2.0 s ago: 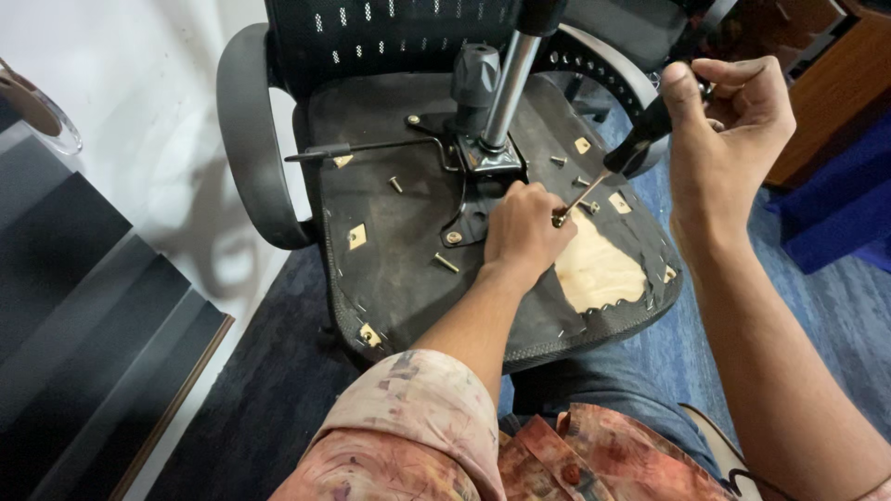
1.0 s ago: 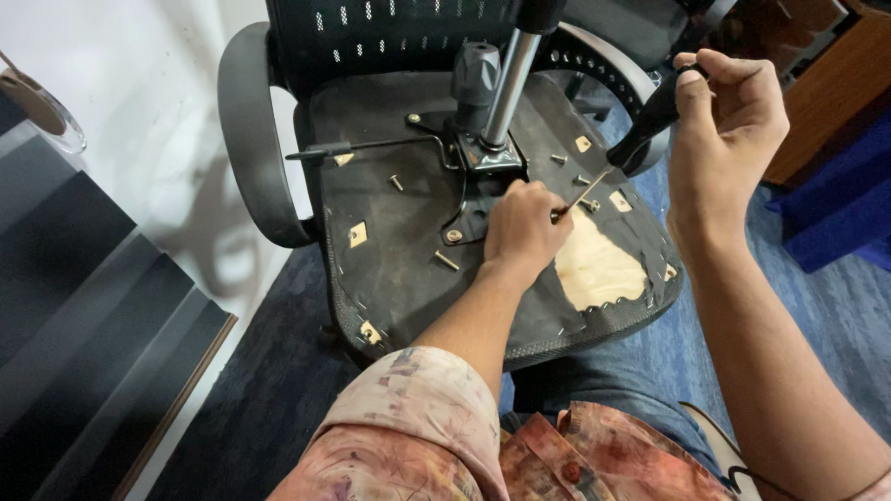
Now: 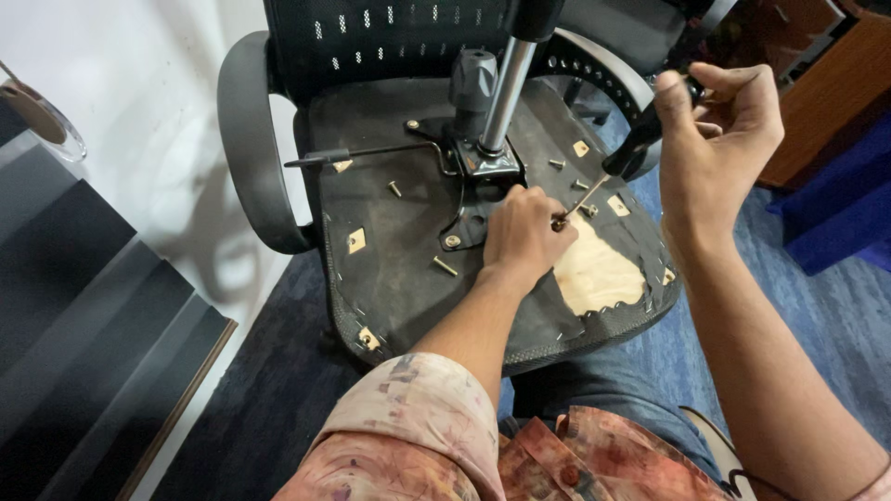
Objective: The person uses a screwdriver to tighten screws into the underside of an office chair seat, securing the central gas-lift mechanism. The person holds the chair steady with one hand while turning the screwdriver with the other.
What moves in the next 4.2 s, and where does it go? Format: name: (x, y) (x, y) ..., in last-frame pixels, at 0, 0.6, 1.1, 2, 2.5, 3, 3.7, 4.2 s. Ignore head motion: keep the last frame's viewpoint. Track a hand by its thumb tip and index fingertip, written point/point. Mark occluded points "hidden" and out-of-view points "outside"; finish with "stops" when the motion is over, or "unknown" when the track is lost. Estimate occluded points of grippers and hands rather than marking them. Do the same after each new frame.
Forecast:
right hand: (666, 76)/(691, 85) (687, 85)/(700, 85) (666, 73)/(690, 82) (671, 77)/(697, 88) (681, 79)/(695, 84) (690, 83)/(692, 83) (654, 79)/(686, 89) (665, 67)/(691, 79)

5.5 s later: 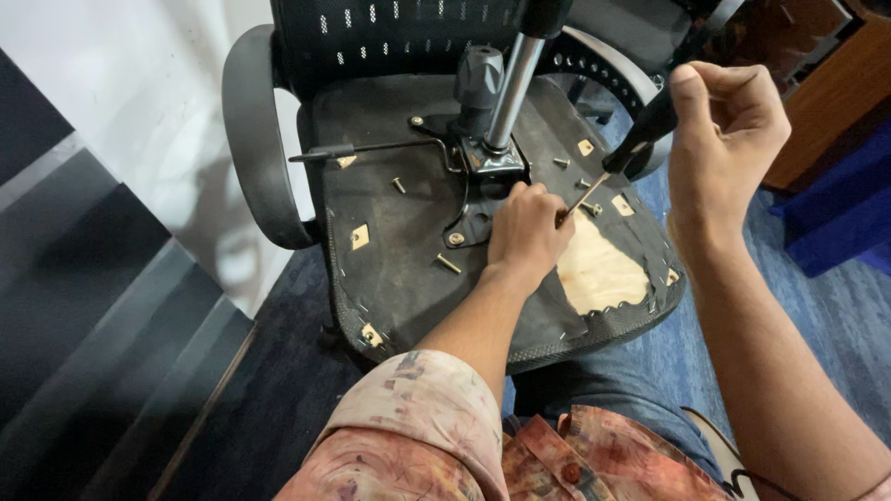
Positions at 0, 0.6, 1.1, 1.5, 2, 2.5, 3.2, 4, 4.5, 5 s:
right hand: (684, 73)/(692, 83) (674, 67)/(694, 68) (665, 69)/(692, 76) (676, 68)/(693, 63) (674, 69)/(686, 78) (661, 67)/(684, 76) (682, 75)/(695, 74) (685, 81)/(698, 82) (673, 71)/(694, 70) (669, 65)/(700, 72)

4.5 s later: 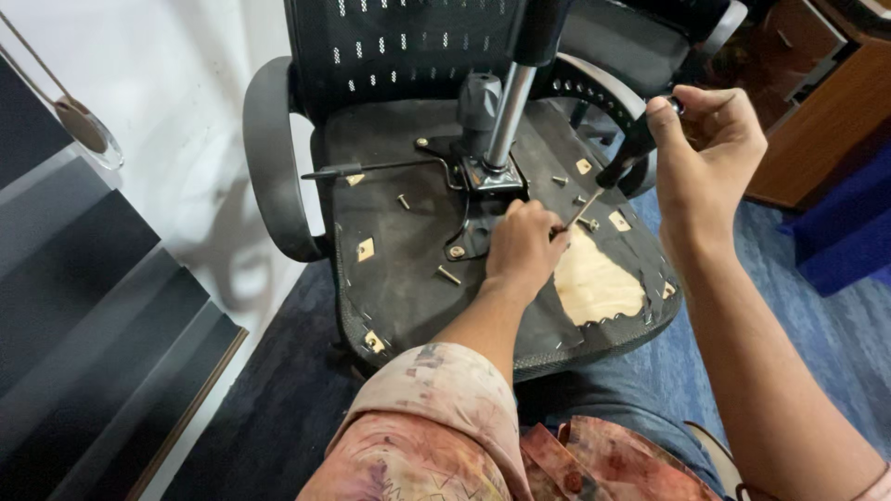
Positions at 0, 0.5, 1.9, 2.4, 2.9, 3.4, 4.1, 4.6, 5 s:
right hand: (656, 99)/(675, 98) (652, 93)/(681, 99) (627, 100)/(654, 107) (632, 93)/(651, 92) (626, 98)/(659, 96) (626, 102)/(663, 105) (640, 104)/(649, 108) (633, 114)/(644, 107) (643, 102)/(660, 105)

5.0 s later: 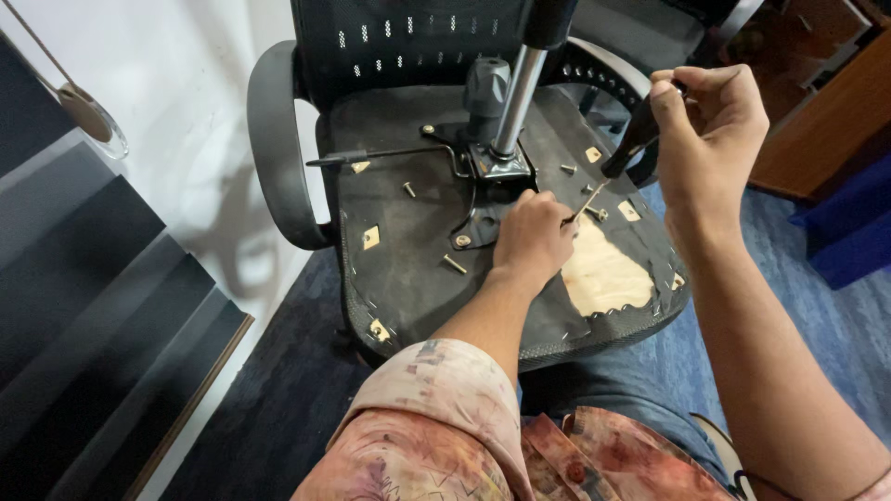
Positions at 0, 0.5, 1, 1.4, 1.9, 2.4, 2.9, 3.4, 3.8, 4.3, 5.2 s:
right hand: (663, 87)/(682, 91) (650, 94)/(668, 91) (642, 91)/(668, 90) (645, 85)/(679, 96) (655, 77)/(670, 93) (667, 97)/(669, 93) (669, 93)/(680, 89) (645, 89)/(674, 95) (659, 78)/(679, 82) (653, 87)/(681, 97) (657, 98)/(670, 96)

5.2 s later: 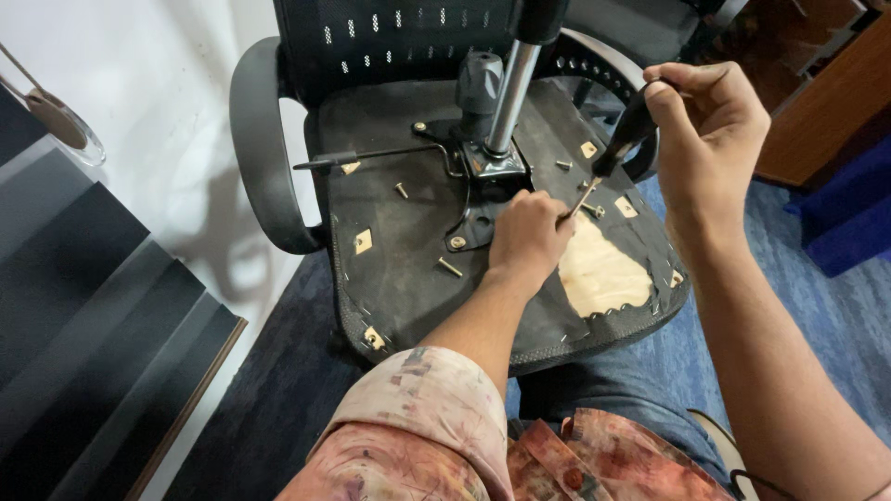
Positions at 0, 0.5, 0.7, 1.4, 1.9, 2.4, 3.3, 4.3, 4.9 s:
right hand: (653, 87)/(666, 85) (651, 76)/(675, 75) (661, 82)/(676, 81) (634, 88)/(665, 81) (648, 70)/(666, 81) (644, 82)/(660, 78) (650, 97)/(666, 94) (625, 89)/(661, 92) (637, 91)/(667, 93)

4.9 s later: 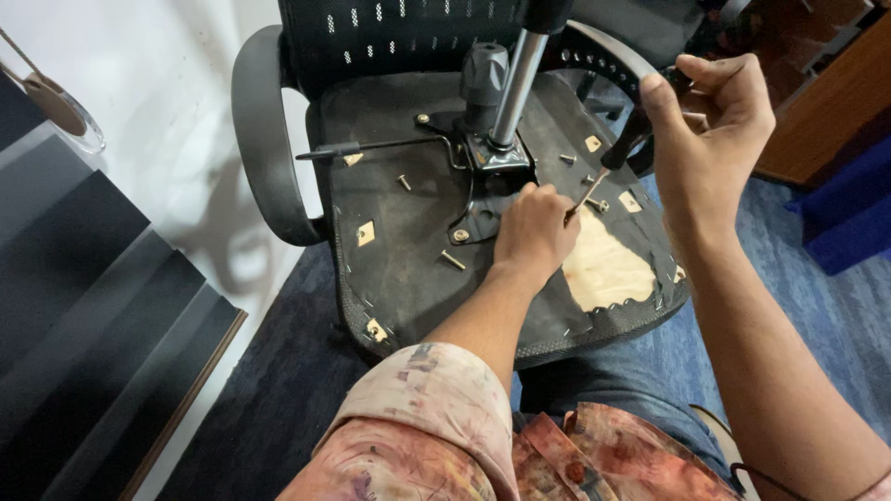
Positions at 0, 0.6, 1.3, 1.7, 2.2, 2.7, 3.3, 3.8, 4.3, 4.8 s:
right hand: (651, 79)/(682, 82) (650, 93)/(678, 82) (664, 79)/(689, 79) (662, 72)/(690, 74) (671, 75)/(690, 74) (672, 66)/(686, 71) (649, 70)/(676, 74) (673, 65)/(688, 57) (658, 74)/(670, 61) (649, 73)/(681, 61)

